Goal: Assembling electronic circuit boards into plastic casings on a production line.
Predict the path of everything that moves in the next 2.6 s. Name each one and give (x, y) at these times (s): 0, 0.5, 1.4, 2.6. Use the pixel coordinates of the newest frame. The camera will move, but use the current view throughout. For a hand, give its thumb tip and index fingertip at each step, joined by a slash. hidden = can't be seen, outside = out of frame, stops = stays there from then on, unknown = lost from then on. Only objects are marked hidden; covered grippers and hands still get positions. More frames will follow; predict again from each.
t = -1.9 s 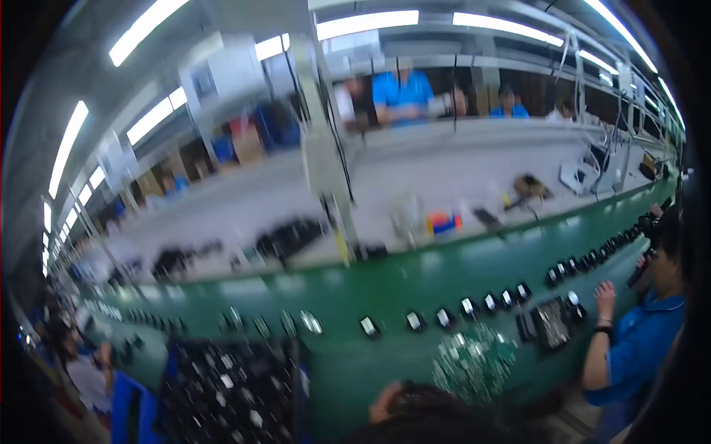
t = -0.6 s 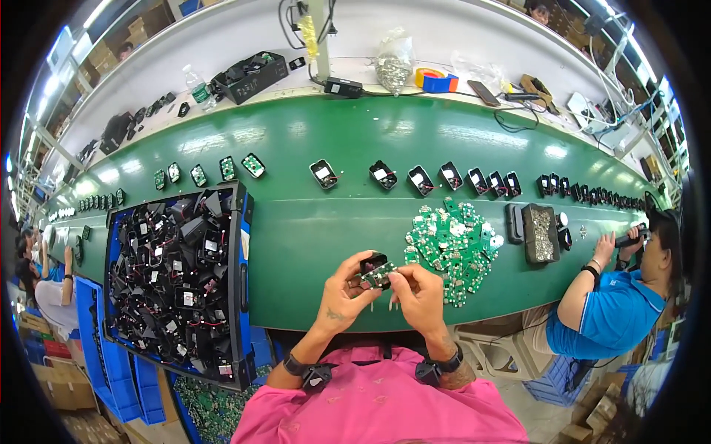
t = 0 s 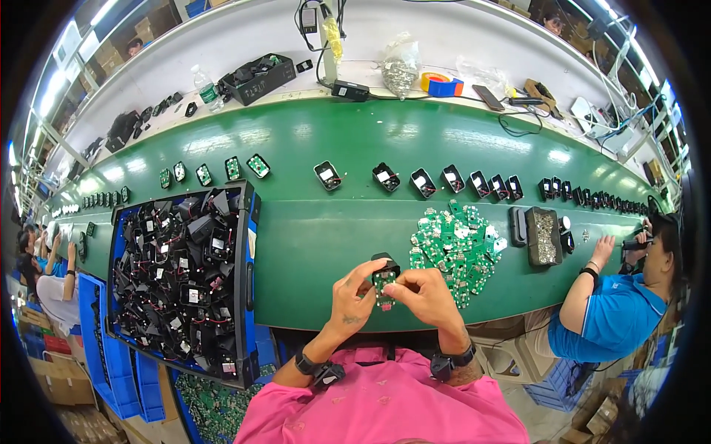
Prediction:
black plastic casing: (384, 270) (381, 274) (379, 277) (294, 170)
green circuit board: (384, 287) (381, 276) (379, 276) (296, 170)
left hand: (375, 285)/(377, 259) (374, 283)/(376, 258) (376, 283)/(375, 260) (302, 174)/(288, 155)
right hand: (387, 289)/(396, 294) (386, 278)/(395, 287) (385, 277)/(385, 257) (581, 267)/(580, 264)

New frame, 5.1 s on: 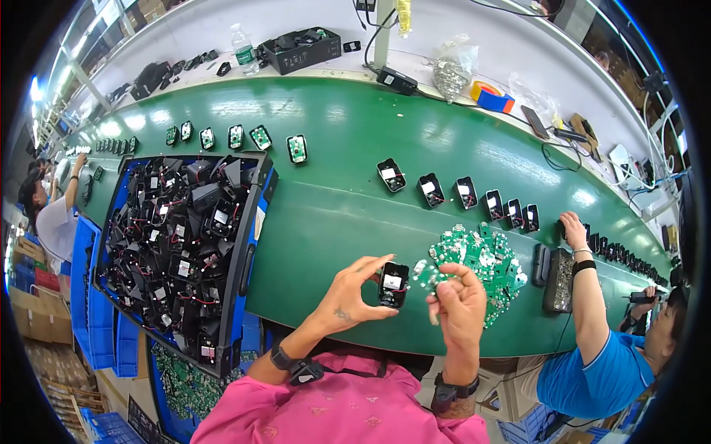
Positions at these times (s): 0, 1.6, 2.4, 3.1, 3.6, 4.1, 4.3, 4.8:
black plastic casing: (392, 284) (396, 278) (398, 276) (398, 282) (395, 282) (398, 290) (404, 294) (403, 286)
green circuit board: (431, 274) (395, 285) (396, 294) (399, 300) (394, 295) (405, 299) (404, 304) (401, 298)
left hand: (392, 311)/(393, 255) (392, 292)/(397, 258) (392, 299)/(401, 260) (390, 304)/(414, 271) (399, 305)/(400, 258) (405, 308)/(414, 269) (403, 306)/(416, 266) (395, 295)/(404, 266)
right hand: (442, 282)/(439, 272) (408, 294)/(407, 285) (409, 302)/(414, 302) (404, 306)/(408, 304) (412, 293)/(416, 299) (424, 288)/(420, 301) (423, 291)/(422, 308) (413, 290)/(417, 297)

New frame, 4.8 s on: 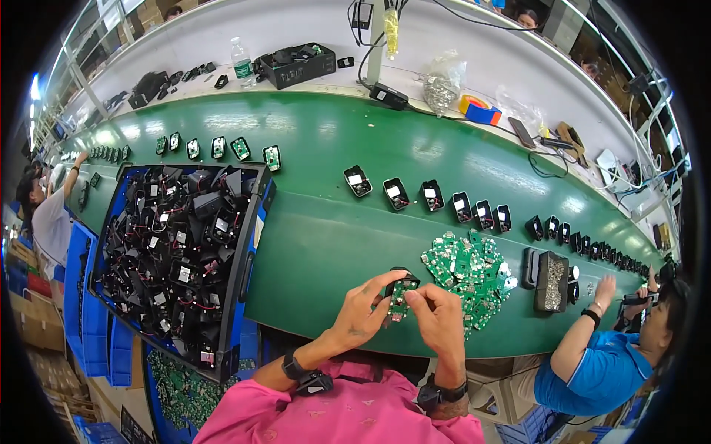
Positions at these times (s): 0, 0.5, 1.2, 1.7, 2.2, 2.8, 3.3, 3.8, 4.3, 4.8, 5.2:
black plastic casing: (401, 287) (398, 289) (393, 282) (308, 157) (314, 153) stops
green circuit board: (400, 297) (398, 288) (392, 278) (308, 156) (314, 153) stops
black plastic casing: (357, 181) (357, 181) (357, 181) (357, 181) (356, 176) (416, 296) (398, 305) (406, 292) (406, 291) (410, 287) (411, 279)
green circuit board: hidden hidden hidden hidden (458, 268) (414, 285) (436, 282) (406, 307) (399, 297) stops
left hand: (392, 300)/(400, 271) (388, 295)/(395, 270) (386, 291)/(394, 263) (301, 160)/(295, 148) (354, 197)/(333, 164) (391, 316)/(407, 288) (388, 338)/(398, 293) (397, 329)/(398, 282) (399, 306)/(403, 275) (401, 308)/(405, 273) (394, 307)/(407, 269)
right hand: (409, 294)/(413, 301) (407, 289)/(415, 298) (398, 280)/(396, 264) (366, 293)/(369, 285) (433, 288)/(450, 274) (416, 301)/(423, 289) (436, 292)/(436, 289) (417, 312)/(419, 302) (411, 308)/(421, 294) (411, 306)/(405, 303) (409, 311)/(413, 310)

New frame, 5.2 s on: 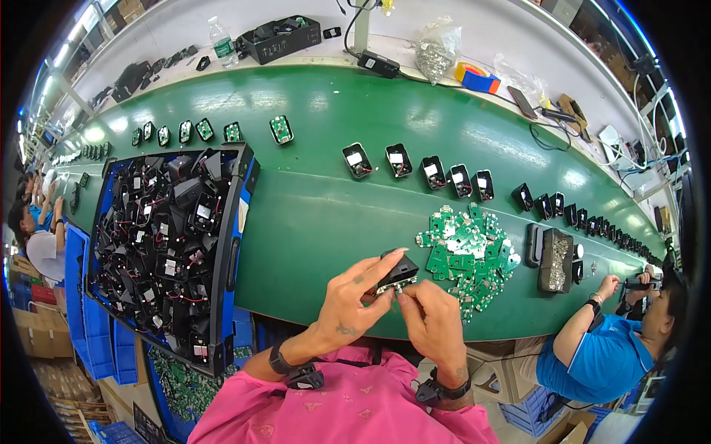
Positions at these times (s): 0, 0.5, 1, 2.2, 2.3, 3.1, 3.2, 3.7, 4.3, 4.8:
black plastic casing: (398, 270) (402, 279) (394, 271) (402, 276) (402, 277) (392, 280) (393, 281) (384, 287) (292, 163) (285, 130)
green circuit board: (394, 285) (396, 297) (393, 285) (399, 291) (399, 291) (390, 279) (391, 281) (381, 287) (290, 163) (285, 130)
black plastic casing: (357, 161) (357, 161) (357, 161) (357, 161) (357, 161) (357, 161) (357, 161) (357, 161) (357, 161) (319, 147)
left hand: (387, 292)/(399, 250) (383, 301)/(409, 267) (393, 294)/(395, 254) (388, 286)/(402, 249) (387, 285)/(402, 248) (385, 280)/(393, 252) (385, 278)/(394, 253) (381, 279)/(390, 258) (294, 159)/(295, 146) (336, 157)/(312, 126)
right hand: (402, 296)/(407, 295) (405, 303)/(408, 304) (414, 285)/(417, 288) (406, 284)/(411, 295) (406, 283)/(410, 294) (399, 275)/(407, 268) (399, 277)/(406, 260) (396, 278)/(400, 256) (354, 263)/(360, 245) (357, 269)/(358, 257)

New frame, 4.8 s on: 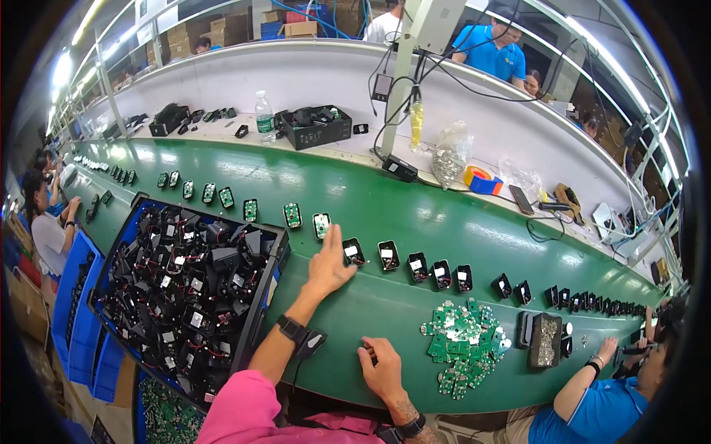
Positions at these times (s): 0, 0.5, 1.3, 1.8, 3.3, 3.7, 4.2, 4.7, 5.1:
black plastic casing: (352, 253) (374, 331) (357, 352) (388, 375) (395, 368) (398, 364) (398, 355) stops
left hand: (350, 251)/(331, 221) (371, 353)/(375, 318) (361, 370)/(355, 330) (377, 398)/(396, 357) (394, 392)/(397, 351) (393, 377)/(399, 349) (388, 371)/(397, 344) (388, 380)/(403, 351) (386, 376)/(403, 350)
right hand: (362, 350)/(364, 341) (381, 341)/(386, 334) (421, 343)/(437, 328) (396, 368)/(397, 355) (410, 377)/(412, 365) (414, 371)/(415, 364) (410, 372)/(410, 373) (406, 381)/(408, 382) (404, 378)/(407, 378)

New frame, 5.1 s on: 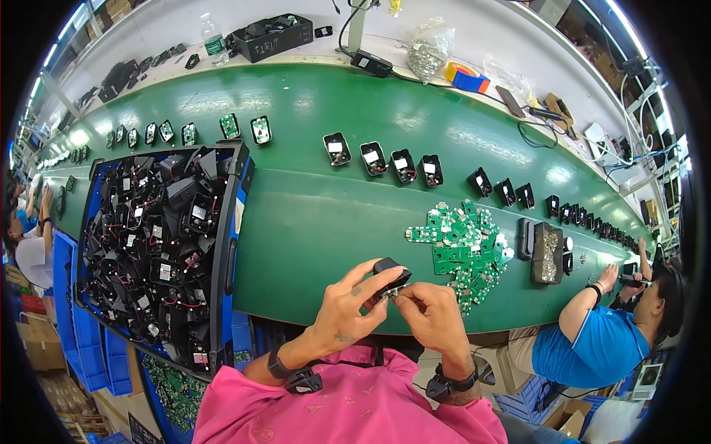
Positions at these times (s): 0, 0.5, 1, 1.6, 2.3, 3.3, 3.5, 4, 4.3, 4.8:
black plastic casing: (390, 274) (363, 265) (365, 270) (394, 271) (387, 271) (285, 148) (278, 140) stops
green circuit board: (392, 292) (370, 277) (367, 275) (387, 284) (387, 267) (285, 148) (278, 140) stops
black plastic casing: (337, 149) (337, 149) (337, 149) (337, 149) (337, 149) (337, 149) (337, 149) (331, 186) (360, 273) (355, 275)
left hand: (381, 301)/(397, 269) (372, 292)/(366, 249) (379, 297)/(373, 254) (386, 280)/(393, 251) (380, 273)/(386, 251) (283, 149)/(282, 136) (278, 140)/(263, 116) (328, 206)/(313, 169) (345, 299)/(350, 259) (356, 299)/(348, 256)
right hand: (401, 301)/(404, 302) (391, 281)/(389, 284) (385, 281)/(385, 289) (392, 287)/(394, 292) (396, 271)/(403, 276) (350, 254)/(352, 240) (348, 262)/(349, 253) (359, 261)/(364, 245) (353, 299)/(355, 286) (431, 248)/(436, 228)

